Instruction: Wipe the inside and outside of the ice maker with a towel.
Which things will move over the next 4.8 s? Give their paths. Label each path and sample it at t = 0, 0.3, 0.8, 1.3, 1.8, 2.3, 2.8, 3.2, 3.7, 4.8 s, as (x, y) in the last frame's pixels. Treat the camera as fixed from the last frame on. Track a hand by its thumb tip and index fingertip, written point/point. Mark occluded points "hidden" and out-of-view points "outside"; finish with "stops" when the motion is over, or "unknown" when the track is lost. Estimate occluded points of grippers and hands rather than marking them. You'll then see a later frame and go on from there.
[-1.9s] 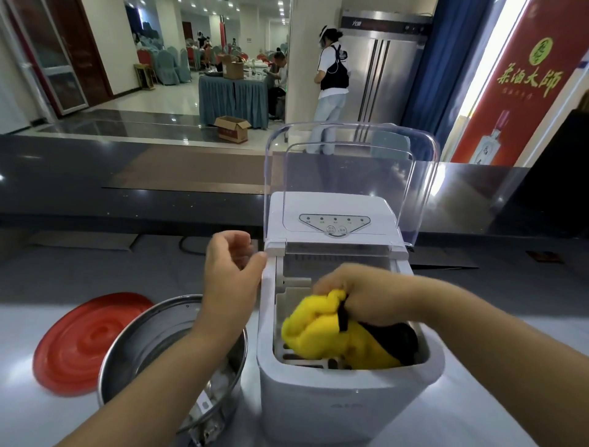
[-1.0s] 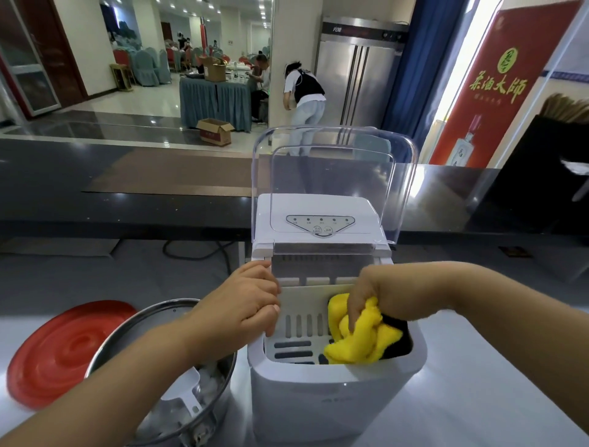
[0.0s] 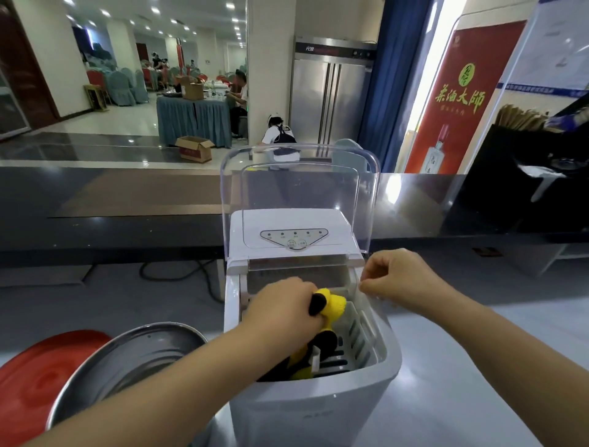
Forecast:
yellow and dark gray towel: (316, 336) (343, 343) (362, 346) (337, 365) (295, 316) (329, 304) (281, 304) (270, 313) (272, 316) (299, 334)
left hand: (325, 306)/(313, 306) (352, 305)/(341, 310) (369, 350)/(365, 345) (324, 357)/(333, 370) (298, 279)/(319, 276) (328, 252)/(340, 266) (264, 349)/(242, 363) (266, 340)/(272, 344) (254, 309)/(256, 297) (237, 298)/(250, 285)
right hand: (361, 288)/(363, 287) (361, 291)/(364, 290) (362, 291)/(363, 290) (362, 290)/(363, 290) (363, 287)/(368, 288) (328, 289)/(339, 279) (296, 302)/(291, 288) (267, 320)/(254, 308) (278, 320)/(264, 312) (248, 306)/(248, 279)

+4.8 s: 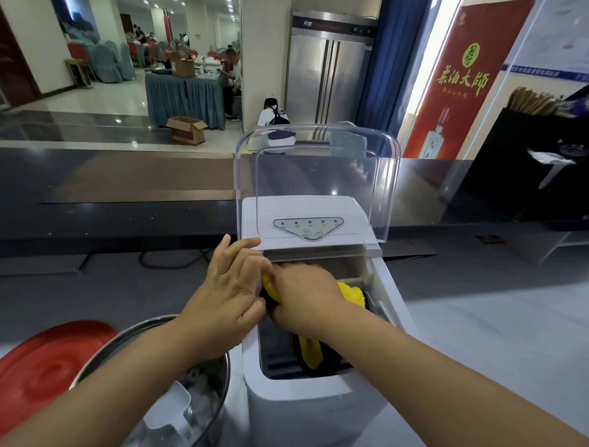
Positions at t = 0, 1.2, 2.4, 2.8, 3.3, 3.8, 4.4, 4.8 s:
yellow and dark gray towel: (318, 327) (297, 330) (284, 348) (296, 355) (311, 345) (298, 348) (290, 331) (313, 316)
left hand: (256, 292)/(267, 277) (264, 295)/(264, 312) (265, 294)/(259, 315) (268, 296)/(257, 317) (266, 296)/(255, 319) (265, 297)/(255, 319) (266, 302)/(291, 261) (272, 308)/(284, 269)
right hand: (264, 298)/(262, 271) (307, 328)/(293, 314) (298, 363)/(290, 332) (314, 345)/(311, 340) (342, 338)/(340, 323) (312, 368)/(332, 353) (280, 335)/(280, 326) (319, 308)/(319, 304)

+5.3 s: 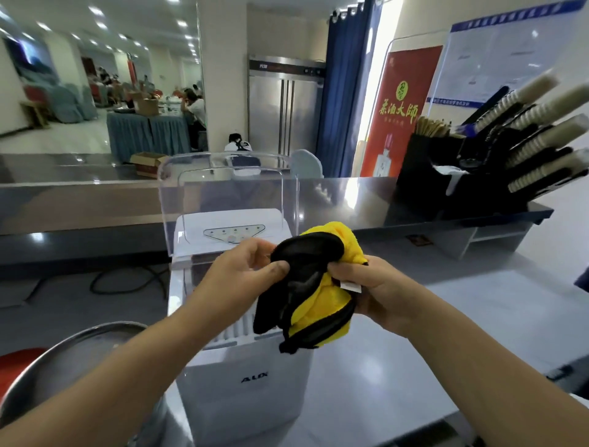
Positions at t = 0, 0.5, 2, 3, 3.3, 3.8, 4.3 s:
yellow and dark gray towel: (310, 286) (397, 322) (419, 323) (404, 317) (387, 301) (392, 303) (424, 314)
left hand: (290, 263)/(283, 256) (391, 237)/(403, 252) (409, 280)/(429, 296) (404, 258)/(417, 254) (384, 251)/(398, 247) (377, 251)/(392, 252) (384, 277)/(387, 271)
right hand: (327, 269)/(312, 265) (417, 271)/(393, 288) (460, 270)/(450, 268) (434, 271)/(414, 274) (433, 293)/(429, 277) (447, 284)/(454, 280) (463, 262)/(471, 256)

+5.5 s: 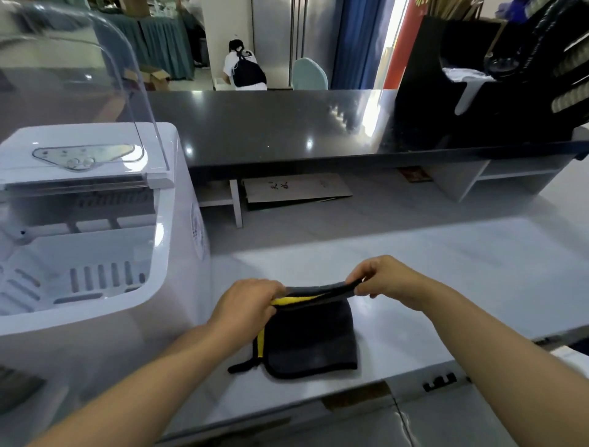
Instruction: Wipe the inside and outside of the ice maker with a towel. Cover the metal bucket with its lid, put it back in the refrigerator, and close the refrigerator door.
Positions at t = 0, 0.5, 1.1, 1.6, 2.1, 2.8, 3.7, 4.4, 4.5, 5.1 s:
yellow and dark gray towel: (309, 330) (309, 333) (309, 334) (293, 337) stops
clear hinged ice maker lid: (69, 92) (69, 92) (69, 92) (69, 92) (69, 92) (53, 101) (89, 242) (111, 238) stops
left hand: (271, 302)/(284, 288) (263, 350)/(283, 344) (262, 328)/(260, 308) (212, 271)/(223, 273) outside outside outside outside outside outside
right hand: (357, 294)/(348, 290) (369, 337)/(350, 343) (358, 305)/(352, 297) (266, 239)/(248, 236) (177, 153)/(171, 126) (156, 167)/(125, 147) (157, 206)/(121, 223) (152, 227)/(130, 221) (137, 223)/(110, 214) outside

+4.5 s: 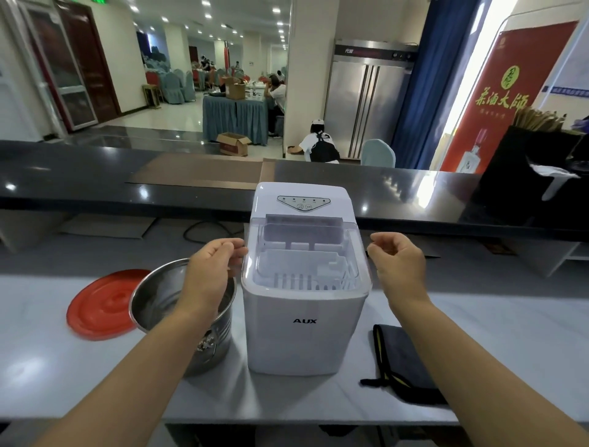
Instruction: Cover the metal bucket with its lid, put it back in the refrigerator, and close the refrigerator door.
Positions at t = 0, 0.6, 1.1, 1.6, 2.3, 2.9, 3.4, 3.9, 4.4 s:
round red bucket lid: (106, 303) (106, 303) (106, 303) (90, 296) (112, 304) (77, 253) (131, 231) (171, 266) (192, 298)
left hand: (226, 244)/(244, 243) (164, 246)/(175, 241) (27, 238)/(39, 234) (40, 284)/(33, 282) (51, 303)/(69, 298) (7, 240)/(17, 237) (28, 209)/(83, 207) (107, 246)/(132, 233) (137, 276)/(158, 253)
right hand: (370, 247)/(369, 239) (241, 244)/(234, 245) (80, 244)/(64, 243) (112, 285)/(102, 285) (132, 301)/(145, 300) (99, 261)/(98, 251) (178, 236)/(165, 239) (202, 269)/(201, 259) (217, 312)/(213, 298)

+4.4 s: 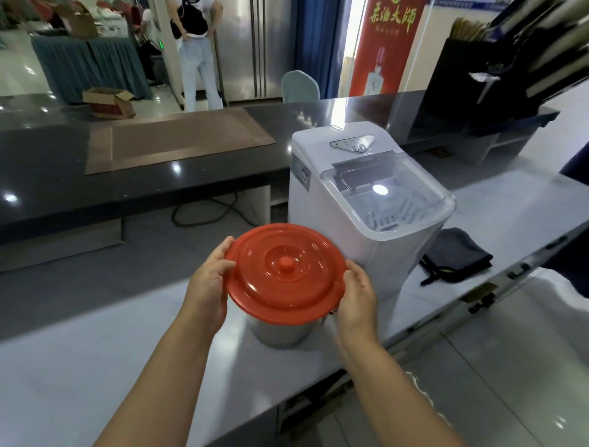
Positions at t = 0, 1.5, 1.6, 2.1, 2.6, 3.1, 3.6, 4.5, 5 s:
round red bucket lid: (285, 272) (300, 284) (304, 285) (322, 303) (312, 311) (243, 289) (225, 282) (192, 288) (192, 288)
metal bucket: (281, 332) (270, 337) (271, 339) (297, 374) (314, 404) (229, 368) (200, 351) (254, 314) (284, 293)
left hand: (234, 270)/(232, 240) (250, 253)/(256, 258) (253, 254)/(259, 260) (279, 276)/(282, 280) (267, 294)/(280, 296) (174, 273)/(192, 277) (147, 270)/(162, 272) (315, 242)/(335, 239) (461, 274)/(478, 274)
right hand: (345, 270)/(340, 259) (350, 286)/(329, 276) (355, 288)/(334, 278) (381, 309)/(360, 301) (385, 321)/(366, 315) (290, 286)/(272, 283) (254, 272)/(238, 272) (368, 276)/(350, 277) (475, 272)/(467, 271)

